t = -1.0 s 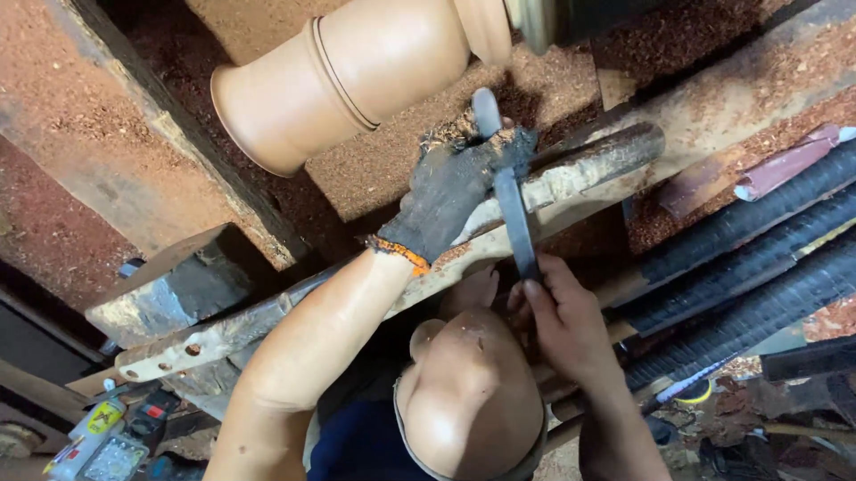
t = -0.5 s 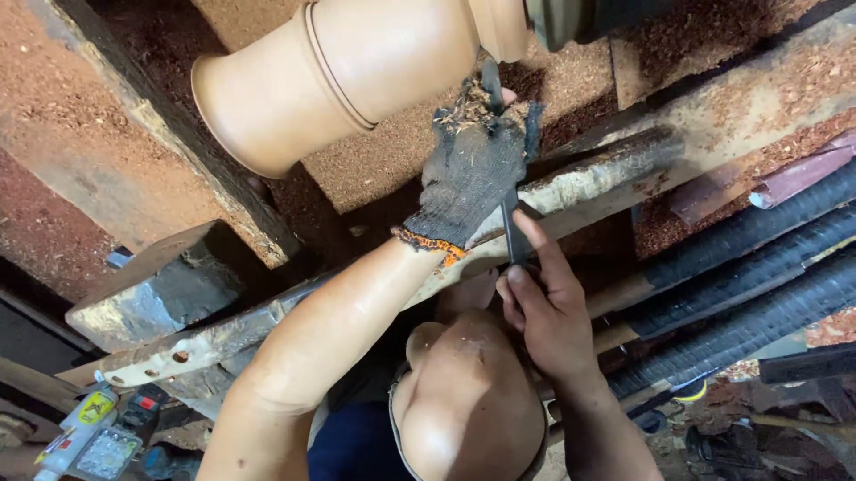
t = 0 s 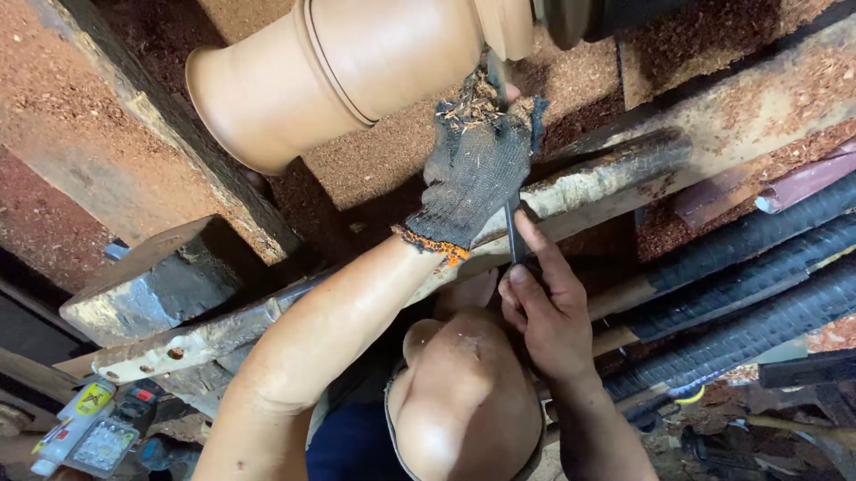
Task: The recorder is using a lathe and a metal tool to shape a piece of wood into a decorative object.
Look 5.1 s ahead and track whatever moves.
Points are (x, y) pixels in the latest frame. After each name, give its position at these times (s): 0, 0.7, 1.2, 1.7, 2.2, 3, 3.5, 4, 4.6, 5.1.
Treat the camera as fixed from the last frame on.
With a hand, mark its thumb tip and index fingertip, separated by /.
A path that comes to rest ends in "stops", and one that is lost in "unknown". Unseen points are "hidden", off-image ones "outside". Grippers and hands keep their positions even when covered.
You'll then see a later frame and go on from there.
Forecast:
left hand: (528, 114)/(509, 100) (528, 119)/(507, 96) (521, 134)/(502, 100) (516, 127)/(491, 99) (521, 128)/(503, 90) (525, 111)/(505, 97) (517, 125)/(507, 100) (528, 119)/(503, 100) (513, 130)/(501, 104) (520, 110)/(504, 105)

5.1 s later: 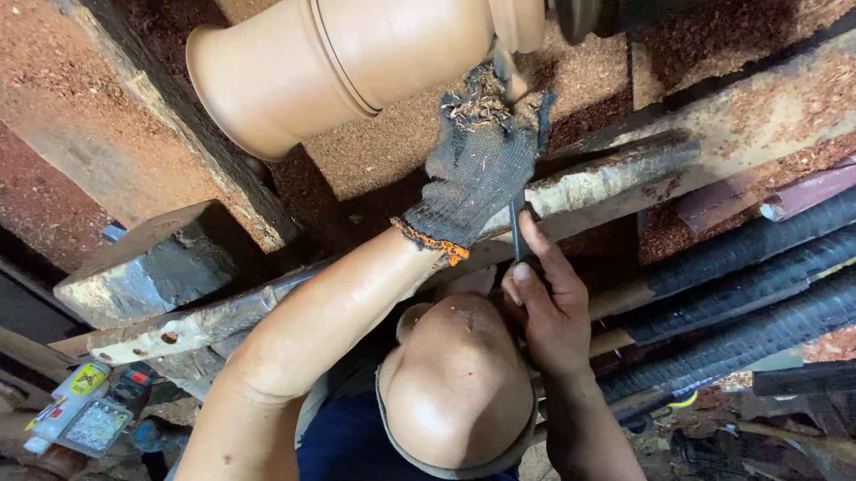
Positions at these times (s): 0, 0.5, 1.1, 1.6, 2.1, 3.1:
flat metal turning chisel: (514, 207) (512, 207) (507, 208) (513, 207) (515, 205) (572, 291)
left hand: (538, 97)/(521, 91) (536, 111)/(513, 95) (540, 113)/(514, 94) (535, 114)/(508, 88) (538, 109)/(506, 83) (437, 59)/outside
right hand: (518, 270)/(526, 219) (517, 270)/(524, 220) (515, 272)/(522, 221) (522, 270)/(526, 216) (524, 271)/(530, 217) (568, 330)/(565, 321)

